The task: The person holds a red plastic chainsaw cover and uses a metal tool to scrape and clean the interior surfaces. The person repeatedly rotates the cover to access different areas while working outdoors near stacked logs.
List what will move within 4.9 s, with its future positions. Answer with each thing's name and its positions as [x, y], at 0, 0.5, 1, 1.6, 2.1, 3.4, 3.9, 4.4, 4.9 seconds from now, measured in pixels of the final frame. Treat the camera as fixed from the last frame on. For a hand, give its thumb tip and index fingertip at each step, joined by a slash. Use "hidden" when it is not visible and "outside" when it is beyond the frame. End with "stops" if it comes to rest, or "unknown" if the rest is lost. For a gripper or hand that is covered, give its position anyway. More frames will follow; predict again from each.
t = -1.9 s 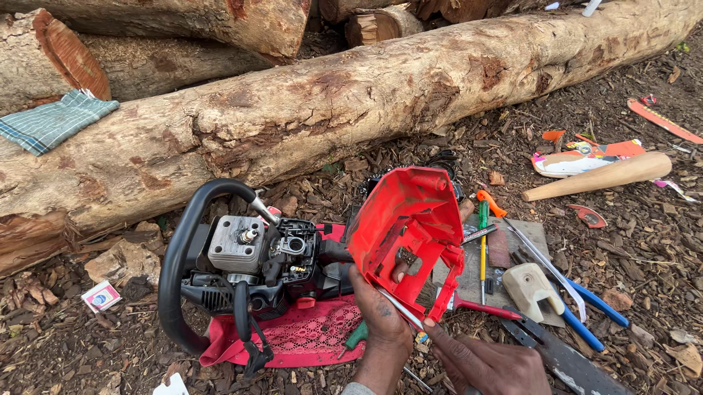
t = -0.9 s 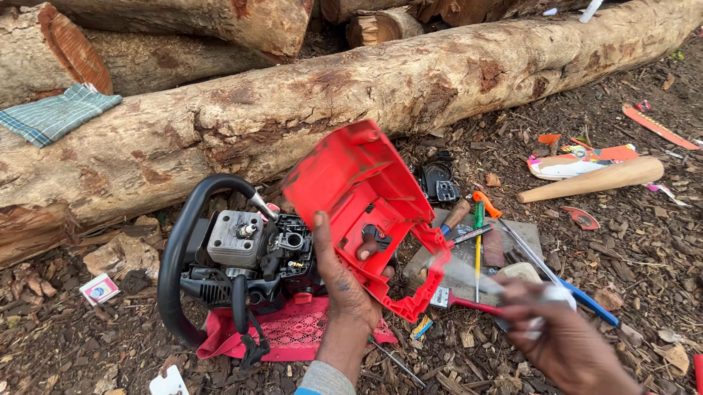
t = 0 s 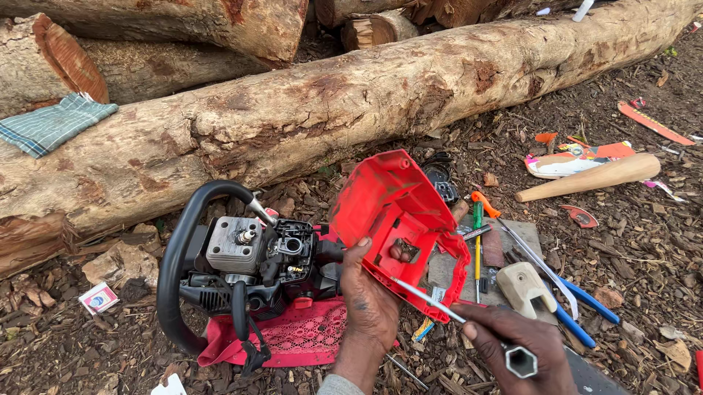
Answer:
red plastic chainsaw cover: [399, 228] [419, 236] [427, 235] [425, 230] [427, 230] [430, 229] [427, 251] [442, 253] [438, 245]
metal socket wrench screwdriver: [456, 318] [450, 319] [450, 321] [439, 324] [441, 318] [534, 284] [459, 309] [447, 311] [447, 323]
left hand: [363, 241]/[389, 231] [374, 241]/[403, 238] [386, 245]/[411, 243] [379, 242]/[409, 235] [372, 239]/[405, 229] [388, 237]/[406, 221] [363, 233]/[408, 232] [376, 238]/[428, 241] [383, 248]/[424, 247]
right hand: [470, 329]/[462, 307] [462, 329]/[456, 310] [457, 332]/[452, 311] [448, 336]/[445, 315] [455, 335]/[448, 309] [544, 282]/[526, 280] [472, 324]/[467, 301] [458, 325]/[456, 304] [450, 329]/[447, 311]

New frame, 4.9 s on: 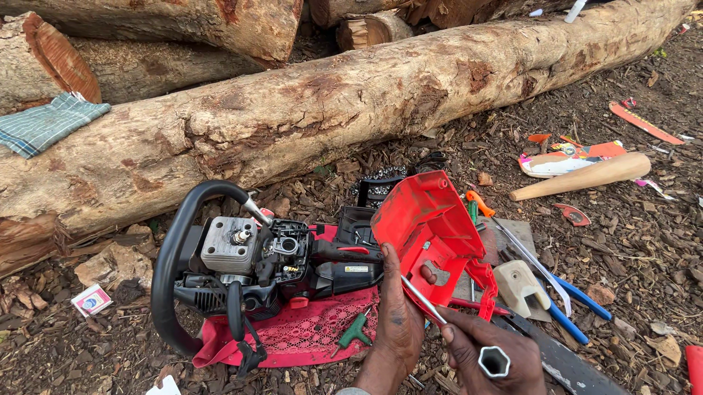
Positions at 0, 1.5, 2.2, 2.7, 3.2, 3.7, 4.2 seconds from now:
red plastic chainsaw cover: [434, 244] [438, 253] [432, 253] [436, 260] [435, 252] [440, 261] [444, 264]
metal socket wrench screwdriver: [443, 321] [479, 284] [464, 294] [446, 310] [441, 305] [457, 289] [472, 289]
left hand: [379, 247]/[420, 246] [402, 254]/[409, 238] [399, 247]/[407, 239] [405, 249]/[418, 244] [357, 229]/[413, 217] [369, 229]/[429, 216] [393, 234]/[441, 223]
right hand: [445, 327]/[443, 309] [478, 295]/[475, 273] [468, 304]/[458, 281] [451, 320]/[442, 293] [451, 320]/[443, 298] [472, 307]/[461, 278] [478, 303]/[474, 281]

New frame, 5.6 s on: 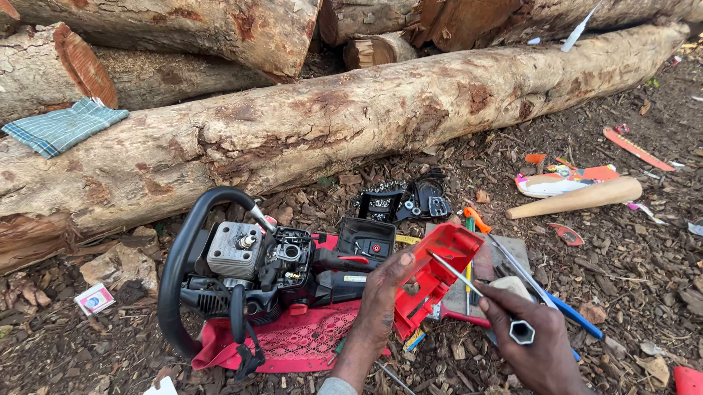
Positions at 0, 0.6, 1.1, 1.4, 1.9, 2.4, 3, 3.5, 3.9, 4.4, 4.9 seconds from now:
red plastic chainsaw cover: [436, 274] [436, 276] [444, 290] [439, 287] [448, 287] [445, 281] [440, 286] [438, 279] [432, 261] [433, 254] [429, 251]
metal socket wrench screwdriver: [478, 292] [467, 301] [468, 302] [493, 289] [484, 296] [477, 298] [469, 297] [445, 319] [440, 324] stops
left hand: [404, 255]/[423, 245] [413, 255]/[424, 247] [421, 256]/[442, 265] [419, 253]/[434, 268] [431, 265]/[437, 264] [434, 265]/[432, 259] [418, 259]/[429, 260] [393, 239]/[442, 240] [378, 245]/[429, 224] [403, 262]/[420, 227] [387, 263]/[413, 247]
right hand: [483, 311]/[478, 291] [473, 319]/[466, 294] [480, 319]/[477, 299] [503, 301]/[501, 284] [487, 308]/[490, 296] [484, 330]/[479, 288] [479, 334]/[475, 296] [461, 336]/[452, 320] [450, 329]/[445, 326] [450, 333]/[438, 318] [449, 336]/[438, 319]

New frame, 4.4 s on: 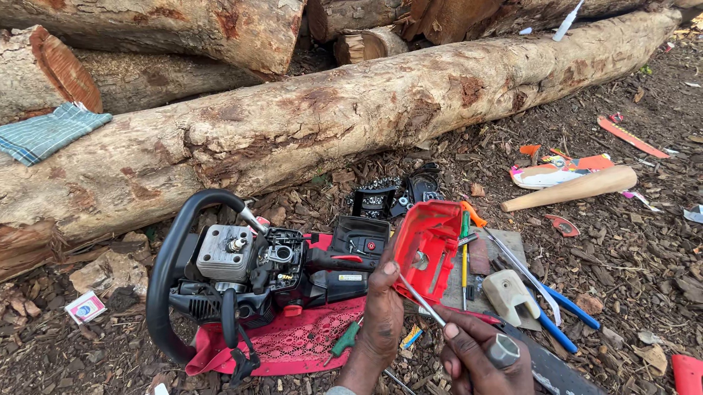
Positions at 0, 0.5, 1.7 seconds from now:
red plastic chainsaw cover: [426, 250] [423, 247] [439, 266]
metal socket wrench screwdriver: [440, 321] [439, 320] [458, 276]
left hand: [395, 260]/[414, 223] [381, 261]/[408, 244] [424, 276]/[425, 231]
right hand: [447, 329]/[435, 314] [446, 331]/[435, 315] [467, 303]/[462, 275]

